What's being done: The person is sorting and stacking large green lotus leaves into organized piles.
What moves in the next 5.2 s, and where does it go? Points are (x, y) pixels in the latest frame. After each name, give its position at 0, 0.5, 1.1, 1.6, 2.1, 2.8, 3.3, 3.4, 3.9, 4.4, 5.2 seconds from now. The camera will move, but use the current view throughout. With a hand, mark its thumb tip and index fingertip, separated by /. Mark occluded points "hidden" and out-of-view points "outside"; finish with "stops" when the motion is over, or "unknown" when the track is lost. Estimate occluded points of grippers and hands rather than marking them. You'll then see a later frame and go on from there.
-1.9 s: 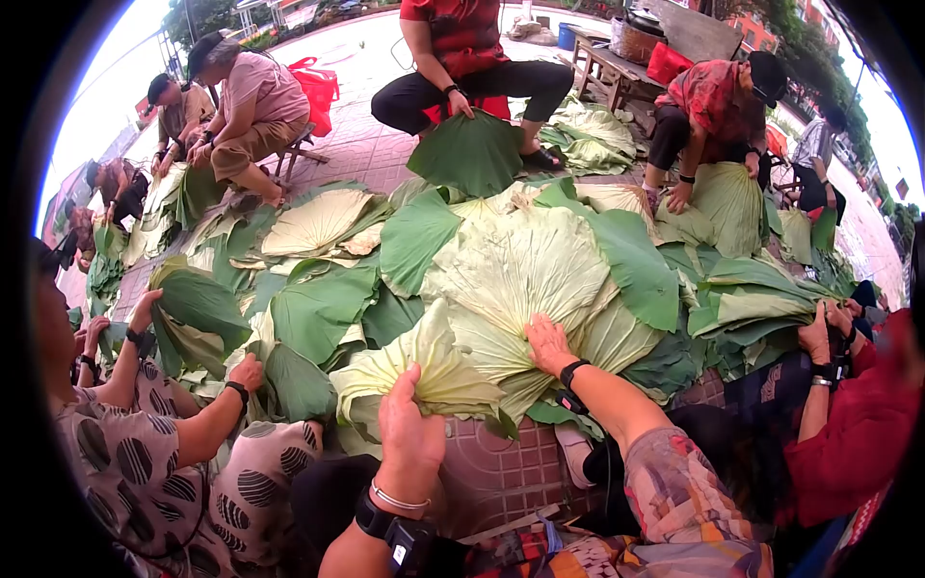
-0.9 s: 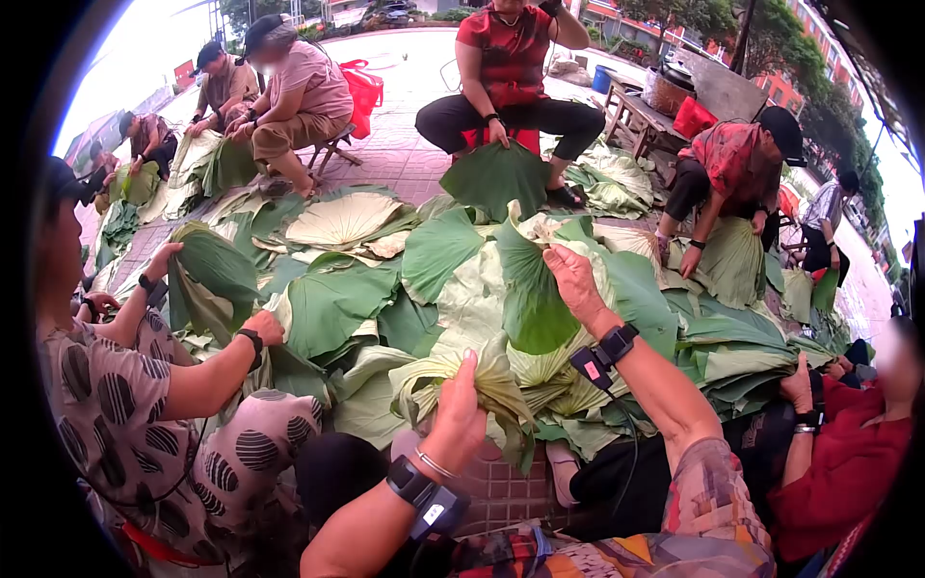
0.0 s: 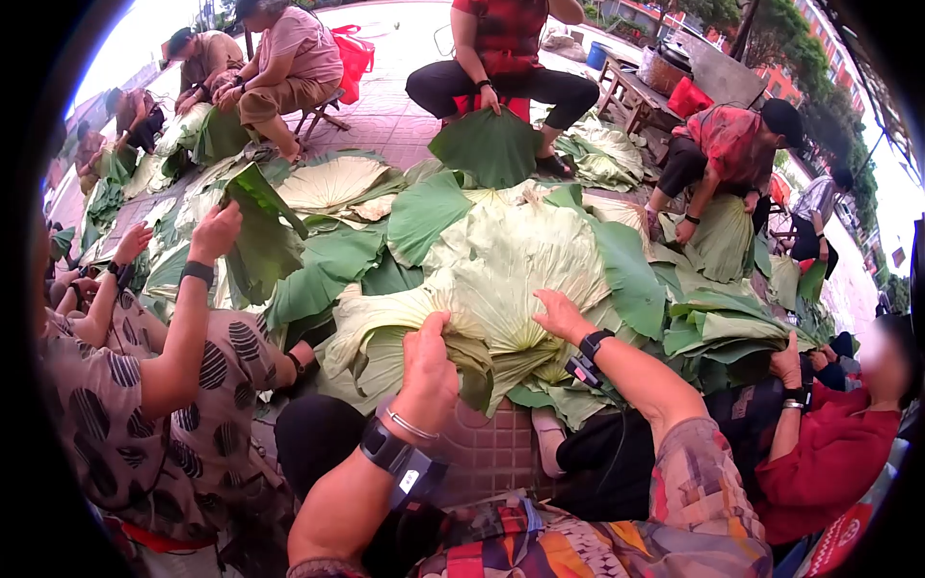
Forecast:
bundle of stacked lotus leaves: (408, 335) (445, 329) (439, 350) (451, 354) (445, 337) (442, 304) (432, 302) (429, 314) (418, 329) (441, 346) (436, 296)
large lotus leaf: (517, 267) (517, 267) (539, 267) (481, 279) hidden hidden hidden hidden hidden hidden hidden
large lotus leaf: hidden hidden hidden hidden (517, 260) (517, 260) (505, 230) (512, 216) (392, 238) (454, 315) hidden
left hand: (441, 307)/(449, 306) (441, 309)/(452, 308) (465, 328)/(476, 332) (455, 307)/(491, 306) (448, 314)/(459, 311) (436, 295)/(447, 288) (434, 285)/(446, 285) (434, 288)/(446, 288) (443, 279)/(472, 293) (450, 304)/(458, 306) (420, 281)/(435, 271)
right hand: (536, 326)/(534, 299) (527, 332)/(517, 319) (561, 220)/(566, 228) (491, 323)/(476, 295) (509, 293)/(502, 273) (549, 328)/(536, 309) (556, 222)/(560, 232) (564, 207)/(569, 216) (459, 258)/(468, 258) (478, 301)/(466, 303) (558, 328)/(541, 309)

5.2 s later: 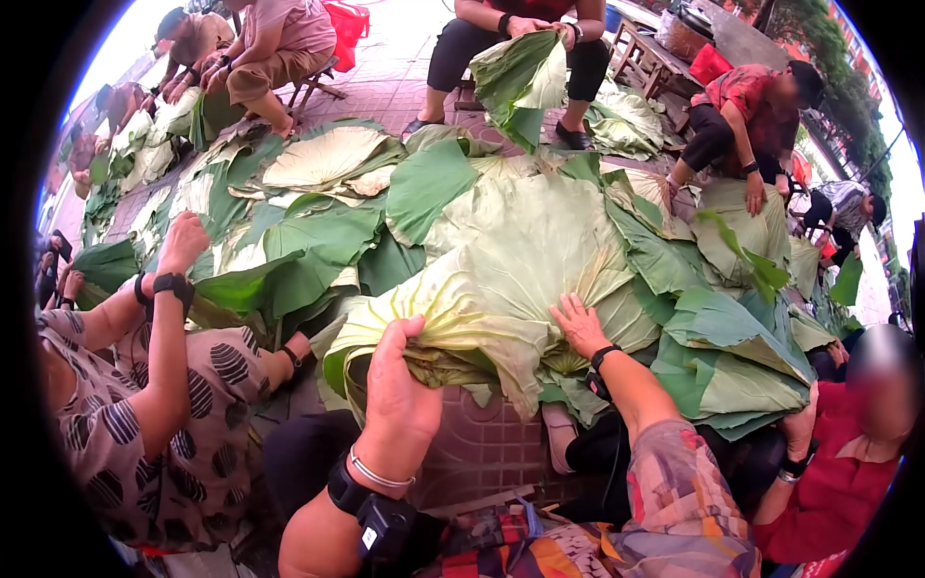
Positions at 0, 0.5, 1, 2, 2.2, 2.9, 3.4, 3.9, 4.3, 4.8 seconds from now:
bundle of stacked lotus leaves: (434, 329) (419, 341) (456, 390) (419, 350) (424, 340) (445, 343) (455, 374) (446, 380) (412, 356) (448, 354)
large lotus leaf: (528, 249) (530, 273) (553, 355) hidden hidden hidden hidden hidden hidden hidden
large lotus leaf: hidden hidden (534, 260) (534, 260) (534, 260) (530, 231) (493, 295) (403, 503) hidden hidden
left hand: (414, 315)/(432, 296) (418, 323)/(430, 311) (485, 353)/(494, 356) (426, 324)/(442, 322) (432, 331)/(445, 319) (452, 344)/(462, 330) (475, 349)/(489, 344) (445, 335)/(475, 335) (441, 338)/(448, 336) (456, 346)/(461, 340)
right hand: (572, 321)/(555, 300) (584, 229)/(585, 241) (561, 215)/(570, 214) (564, 297)/(564, 267) (568, 318)/(568, 288) (551, 267)/(558, 269) (528, 230)/(529, 230) (487, 379)/(474, 347) (562, 299)/(560, 270) (557, 318)/(547, 298)

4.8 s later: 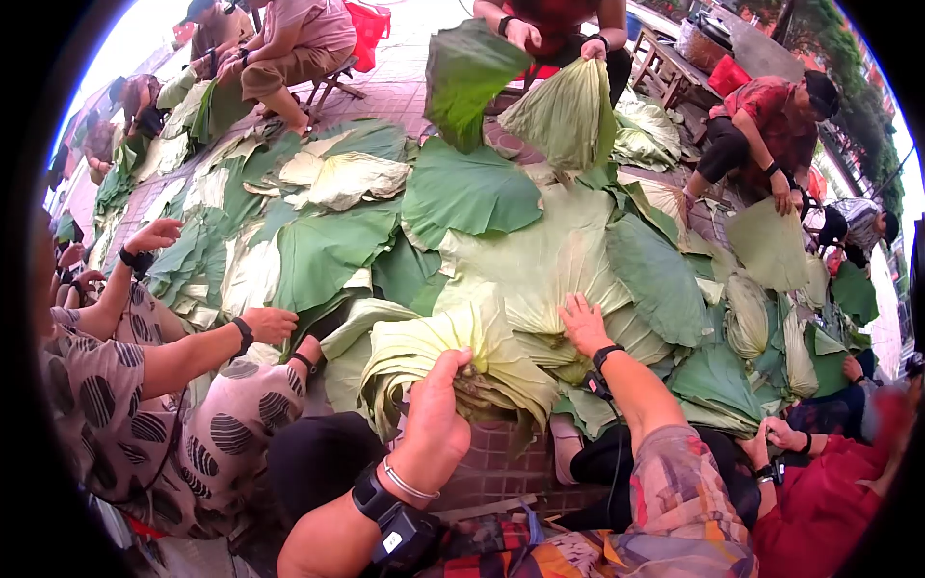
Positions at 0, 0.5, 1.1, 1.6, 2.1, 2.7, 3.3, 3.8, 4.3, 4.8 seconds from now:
bundle of stacked lotus leaves: (455, 355) (449, 365) (436, 387) (455, 354) (448, 337) (451, 345) (440, 365) (454, 375) (398, 324) (430, 329)
large lotus leaf: (538, 267) (525, 234) (378, 406) hidden hidden hidden hidden hidden hidden hidden
large lotus leaf: hidden hidden (549, 268) (549, 268) (549, 268) (524, 232) (203, 511) (288, 546) hidden hidden
left hand: (464, 346)/(470, 341) (471, 352)/(479, 345) (433, 333)/(478, 319) (457, 341)/(465, 343) (439, 338)/(452, 330) (456, 354)/(461, 352) (456, 339)/(470, 337) (454, 328)/(464, 333) (419, 321)/(419, 312) (436, 324)/(438, 313)
right hand: (570, 327)/(560, 306) (574, 232)/(571, 239) (507, 372)/(486, 337) (553, 289)/(543, 275) (571, 330)/(559, 309) (553, 259)/(557, 266) (533, 313)/(508, 297) (525, 365)/(494, 348) (589, 338)/(574, 314) (584, 340)/(570, 317)

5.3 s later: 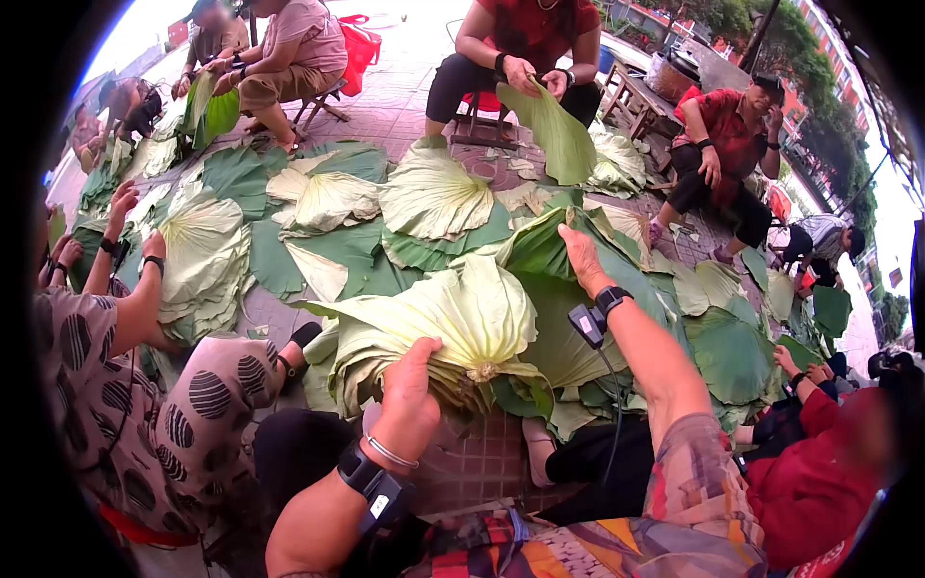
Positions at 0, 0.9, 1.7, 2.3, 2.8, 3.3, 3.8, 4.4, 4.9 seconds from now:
bundle of stacked lotus leaves: (434, 332) (401, 357) (409, 341) (415, 328) (407, 327) (418, 364) (431, 384) (405, 316) (399, 322)
large lotus leaf: (538, 253) (381, 304) hidden hidden hidden hidden hidden hidden hidden
large lotus leaf: hidden (528, 304) (528, 304) (528, 304) (522, 269) (447, 272) (425, 371) hidden hidden
left hand: (438, 334)/(440, 330) (443, 329)/(454, 320) (426, 323)/(435, 318) (409, 318)/(413, 310) (410, 312)/(416, 308) (438, 334)/(447, 331) (431, 325)/(451, 326) (391, 304)/(391, 297) (366, 305)/(370, 297)
right hand: (562, 224)/(562, 236) (524, 327)/(467, 312) (526, 320)/(502, 273) (549, 372)/(533, 351) (554, 287)/(553, 287) (525, 288)/(507, 265) (499, 365)/(473, 344) (554, 359)/(539, 330) (542, 345)/(535, 331)

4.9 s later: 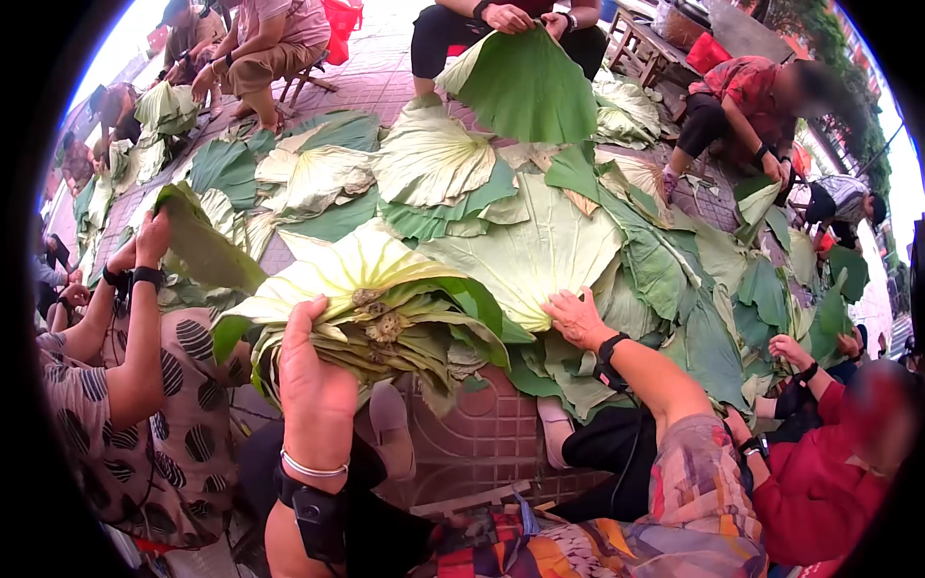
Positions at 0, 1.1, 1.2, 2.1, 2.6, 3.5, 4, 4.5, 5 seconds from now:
bundle of stacked lotus leaves: (361, 311) (396, 374) (400, 368) (384, 301) (385, 302) (400, 371) (419, 379) (429, 346) (436, 345)
large lotus leaf: (532, 253) (316, 385) (351, 395) hidden hidden hidden hidden hidden hidden
large lotus leaf: hidden (547, 250) (547, 250) (547, 250) (533, 229) (268, 441) (382, 407) hidden hidden
large lotus leaf: hidden hidden hidden hidden hidden (543, 255) (543, 255) (543, 255) (542, 232)
left hand: (318, 295)/(327, 283) (386, 319)/(430, 304) (393, 320)/(442, 309) (347, 304)/(353, 289) (366, 309)/(377, 292) (434, 344)/(455, 337) (445, 346)/(455, 343) (436, 355)/(439, 343) (435, 359)/(439, 343)
right hand: (552, 315)/(543, 299) (491, 353)/(467, 328) (490, 361)/(466, 335) (586, 296)/(577, 265) (559, 243)/(564, 246) (490, 367)/(473, 334) (486, 362)/(465, 335) (595, 298)/(584, 268) (574, 260)/(575, 252)

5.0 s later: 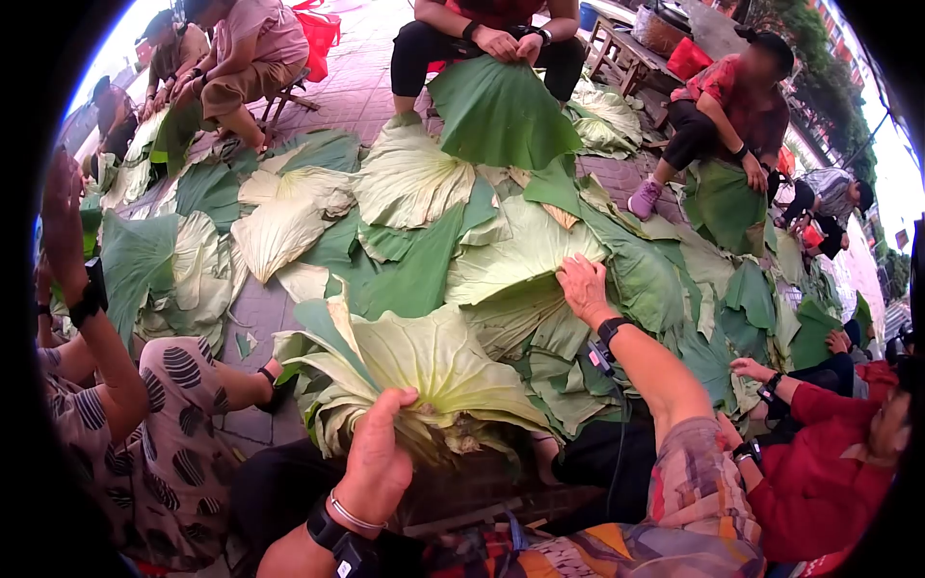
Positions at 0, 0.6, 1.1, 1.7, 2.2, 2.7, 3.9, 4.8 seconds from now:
bundle of stacked lotus leaves: (412, 376) (395, 403) (375, 419) (413, 386) (410, 381) (399, 387) (408, 400) (405, 413)
large lotus leaf: (520, 253) (414, 363) (374, 478) hidden hidden hidden hidden hidden
wrinkled pale lotus leaf: hidden hidden (515, 285) (515, 285) (515, 285) (515, 285) (498, 284) (525, 338)
left hand: (411, 390)/(416, 373) (420, 383)/(434, 378) (391, 373)/(430, 366) (416, 390)/(429, 382) (419, 407)/(426, 401) (417, 413)/(426, 411) (445, 416)/(457, 412) (453, 417)/(465, 416)
right hand: (558, 276)/(559, 268) (498, 259)/(490, 237) (460, 428)/(443, 387) (528, 327)/(523, 302) (553, 280)/(545, 271) (552, 280)/(540, 268) (539, 290)/(523, 286) (529, 291)/(524, 273)

